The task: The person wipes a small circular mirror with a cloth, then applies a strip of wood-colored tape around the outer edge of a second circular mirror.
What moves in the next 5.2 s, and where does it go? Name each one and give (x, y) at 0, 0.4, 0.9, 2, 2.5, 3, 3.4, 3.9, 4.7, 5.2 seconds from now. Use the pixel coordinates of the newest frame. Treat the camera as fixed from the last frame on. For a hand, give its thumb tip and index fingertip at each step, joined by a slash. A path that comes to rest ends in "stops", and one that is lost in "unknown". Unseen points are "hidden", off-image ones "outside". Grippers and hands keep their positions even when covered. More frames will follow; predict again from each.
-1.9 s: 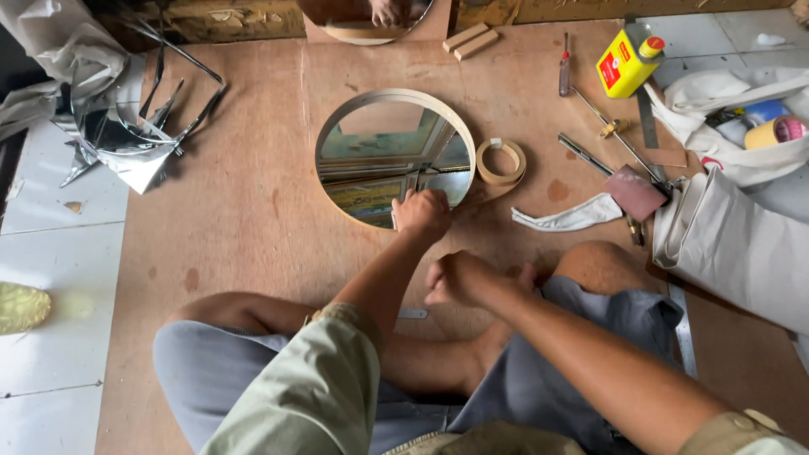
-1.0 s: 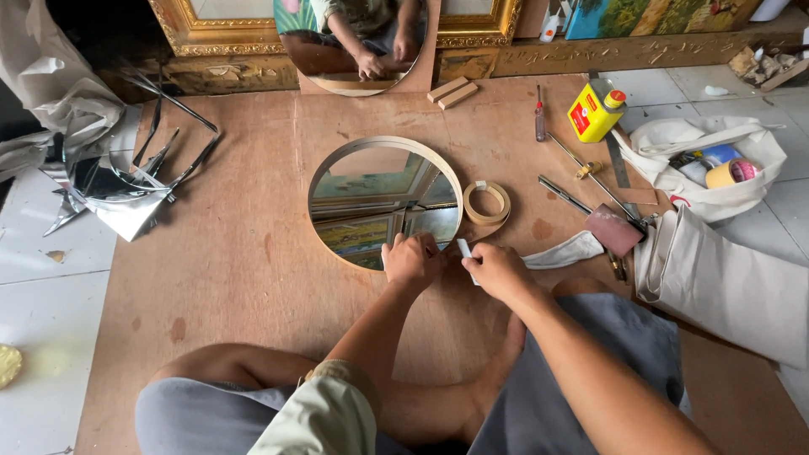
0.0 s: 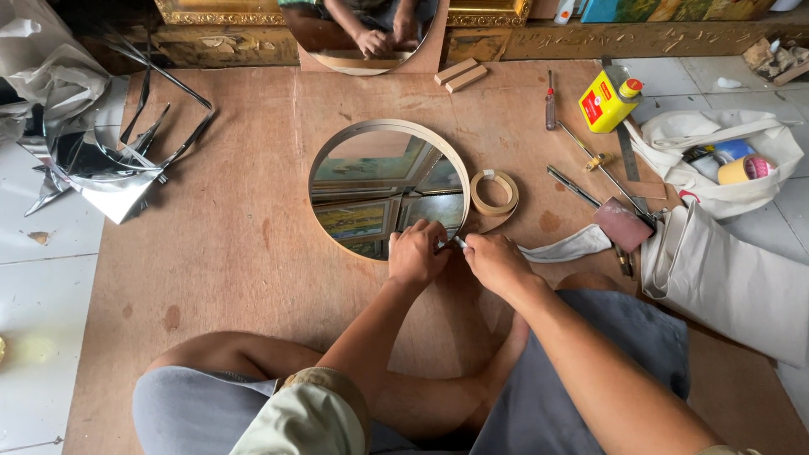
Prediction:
wood-colored tape strip: (389, 191) (388, 190) (388, 191) (388, 189) (394, 187) (396, 196) (396, 198) (410, 217) (507, 252) (510, 245)
small flat cutter blade: (459, 244) (457, 246) (455, 245) (460, 249) (476, 240) (470, 253) (480, 259) (490, 266) (584, 255) (571, 259)
left hand: (447, 253)/(440, 243) (445, 249)/(442, 246) (444, 247)/(447, 245) (443, 244)/(449, 245) (458, 235)/(457, 235) (454, 257)/(454, 257) (454, 256)/(454, 260) (448, 266)/(448, 251) (526, 305)/(528, 287) (494, 334)/(507, 304)
right hand: (469, 250)/(474, 258) (466, 261)/(472, 259) (465, 253)/(468, 260) (466, 255)/(474, 261) (476, 247)/(480, 250) (477, 267)/(482, 266) (477, 262)/(478, 263) (494, 272)/(490, 265) (586, 267)/(589, 250) (573, 266)/(577, 255)

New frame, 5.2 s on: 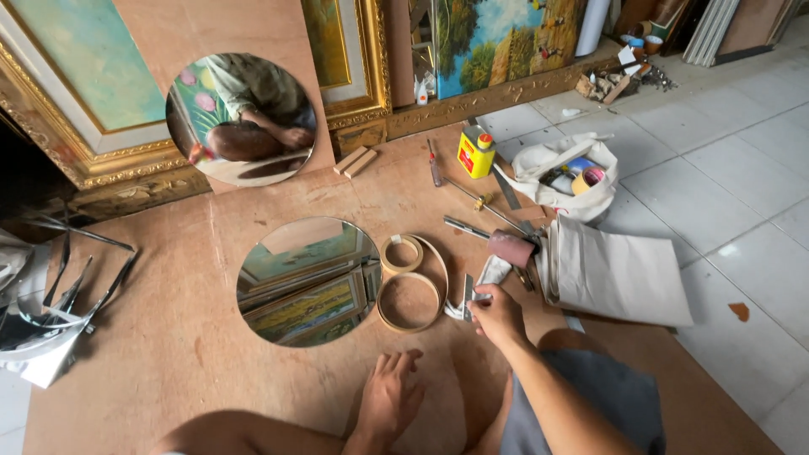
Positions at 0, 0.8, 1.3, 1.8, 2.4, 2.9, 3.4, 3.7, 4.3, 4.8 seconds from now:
round mirror: (308, 282) (308, 282) (308, 282) (311, 283) (270, 269) (251, 266) stops
wood-colored tape strip: (410, 302) (411, 294) (381, 318) (388, 309) (388, 309) (383, 304) (370, 334) (352, 306) (339, 227) (262, 218)
roll of wood-colored tape: (402, 253) (402, 253) (402, 253) (402, 253) (402, 253) (402, 253) (388, 270) (439, 294) (419, 311) (419, 316)
small flat cutter blade: (468, 297) (460, 277) stops
slim silver cutting tool: (466, 227) (464, 222) (477, 268) (450, 280) (461, 273) (446, 282) (435, 270) (452, 238) (469, 203) (486, 166)
left hand: (417, 386)/(421, 354) (444, 329)/(449, 298) (419, 325)/(418, 323) (363, 317)/(364, 296) (301, 304)/(279, 290) (418, 330)/(417, 314) (398, 309)/(392, 320) (346, 319)/(346, 311) (324, 240)/(302, 233) (182, 244)/(167, 263)
right hand: (470, 303)/(472, 292) (469, 234)/(477, 233) (480, 250)/(472, 252) (434, 291)/(434, 285) (446, 282)/(448, 274) (431, 294)/(444, 271) (420, 272)/(424, 274) (431, 236)/(451, 253) (425, 200)/(430, 248) (458, 172)/(460, 174)

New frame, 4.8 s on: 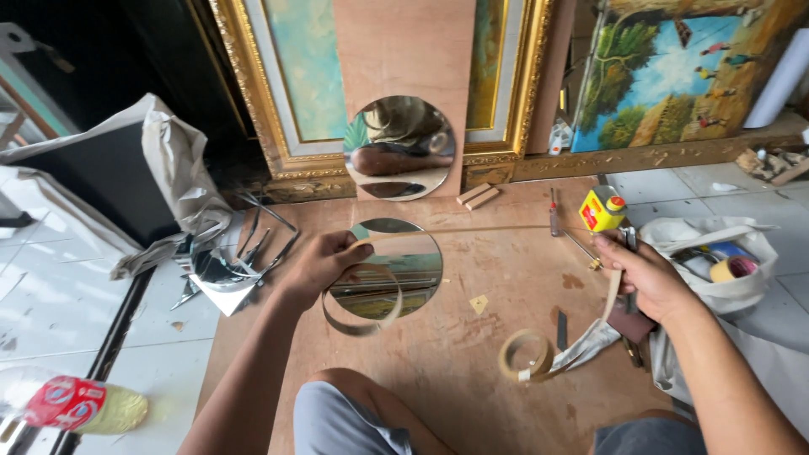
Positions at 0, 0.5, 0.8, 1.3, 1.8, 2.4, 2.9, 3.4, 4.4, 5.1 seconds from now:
wood-colored tape strip: (423, 240) (396, 250) (424, 243) (420, 277) (419, 255) (425, 264) (438, 273) (445, 264) (414, 252) (414, 269)
roll of wood-colored tape: (526, 355) (507, 305) (541, 342) (653, 384) (548, 324) (523, 279) stops
slim silver cutting tool: (627, 243) (608, 247) (630, 234) (626, 255) (622, 231) (616, 237) (622, 250) (568, 245) (550, 239) (557, 252)
left hand: (371, 248)/(358, 259) (366, 273)/(363, 277) (336, 257)/(338, 252) (326, 278)/(308, 300) (320, 276)/(322, 274) (327, 283)/(318, 282) (365, 290)/(362, 274) (390, 277)/(392, 261) (323, 275)/(325, 262) (306, 290)/(305, 279)
right hand: (598, 242)/(599, 244) (573, 245)/(581, 246) (594, 239)/(597, 235) (601, 276)/(606, 290) (599, 244)/(596, 241) (586, 263)/(603, 257) (592, 264)/(588, 256) (541, 269)/(532, 248) (522, 248)/(512, 229) (530, 270)/(524, 250)

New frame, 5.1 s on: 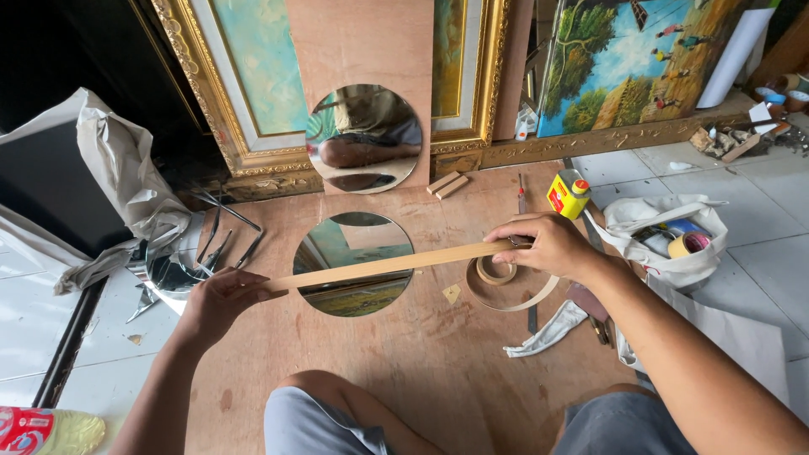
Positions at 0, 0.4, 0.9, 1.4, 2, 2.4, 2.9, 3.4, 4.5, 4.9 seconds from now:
wood-colored tape strip: (379, 265) (377, 272) (381, 306) (495, 274) (507, 249) (508, 250) (508, 249) (471, 243) (446, 254) (460, 263)
slim silver cutting tool: (521, 240) (527, 242) (485, 275) (540, 183) (576, 205) (579, 216) (580, 218) (547, 188) (541, 207) (514, 201)
left hand: (267, 295)/(266, 283) (266, 301)/(267, 291) (307, 326)/(310, 319) (491, 268)/(482, 248) (507, 253)/(506, 241) (503, 253)/(499, 244) (503, 252)/(500, 241) (449, 241)/(453, 234) (413, 261)/(413, 255) (465, 282)/(462, 267)
right hand: (495, 259)/(489, 240) (496, 260)/(490, 242) (474, 281)/(467, 266) (518, 260)/(513, 239) (548, 258)/(542, 234) (548, 260)/(543, 234) (546, 261)/(544, 234) (524, 262)/(524, 231) (500, 267)/(510, 239) (492, 269)/(494, 250)

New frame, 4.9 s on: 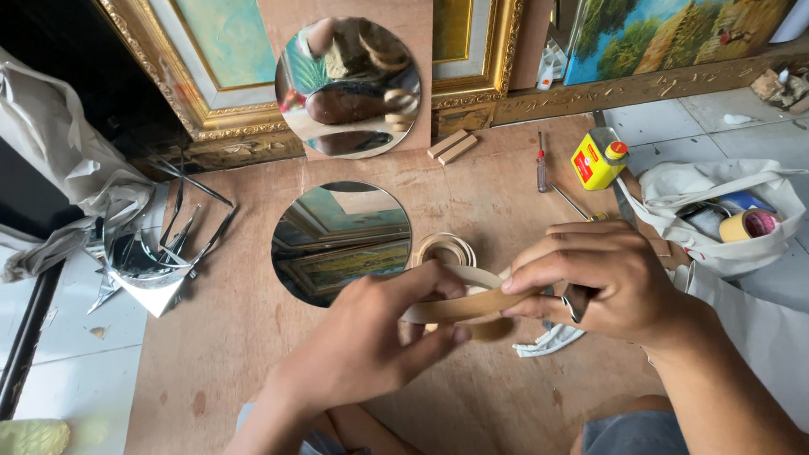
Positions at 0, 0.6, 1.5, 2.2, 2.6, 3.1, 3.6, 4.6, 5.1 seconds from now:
wood-colored tape strip: (458, 305) (470, 341) (452, 340) (451, 326) (456, 317) (449, 315) (449, 320) (448, 305) (435, 310)
small flat cutter blade: hidden hidden hidden (534, 297) (532, 261) (469, 291) (465, 299) (466, 304) hidden
slim silver cutting tool: (573, 303) (542, 394) (543, 331) (541, 389) stops
left hand: (464, 335)/(461, 310) (456, 340)/(463, 321) (449, 345)/(444, 341) (449, 322)/(450, 319) (449, 315)/(448, 311) (448, 312)/(447, 308) (448, 313)/(449, 314) (449, 318)/(450, 315) (411, 318)/(415, 312)
right hand: (506, 317)/(509, 289) (490, 327)/(488, 319) (516, 319)/(520, 308) (534, 314)/(545, 301) (514, 270)/(521, 283) (471, 302)/(481, 330) (473, 308)/(468, 311) (467, 311)/(468, 311) (479, 317)/(476, 330)

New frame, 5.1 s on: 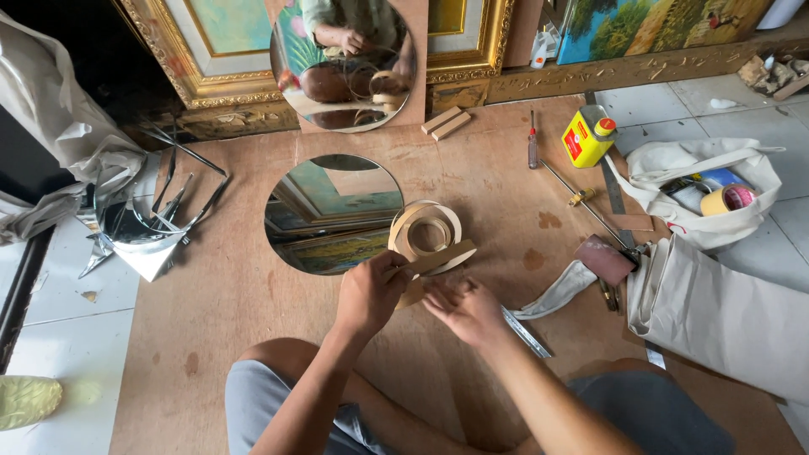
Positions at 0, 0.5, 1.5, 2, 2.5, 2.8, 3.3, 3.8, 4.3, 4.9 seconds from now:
wood-colored tape strip: (427, 268) (412, 258) (396, 275) (396, 276) (409, 285) (410, 286) (420, 278) (407, 281) (392, 289) (391, 291)
left hand: (404, 275)/(408, 270) (402, 296)/(405, 290) (436, 293)/(433, 295) (439, 302)/(438, 296) (436, 305)/(439, 302) (438, 308)/(441, 303) (444, 307)/(445, 311) (433, 310)/(439, 306) (433, 303)/(432, 305) (431, 306)/(430, 305)
right hand: (470, 281)/(467, 292) (500, 218)/(482, 218) (469, 301)/(473, 298) (466, 282)/(468, 281) (469, 301)/(470, 299) (465, 282)/(465, 282) (468, 280)/(467, 281) (465, 285)/(466, 286) (460, 292)/(463, 291) (457, 290)/(460, 290)

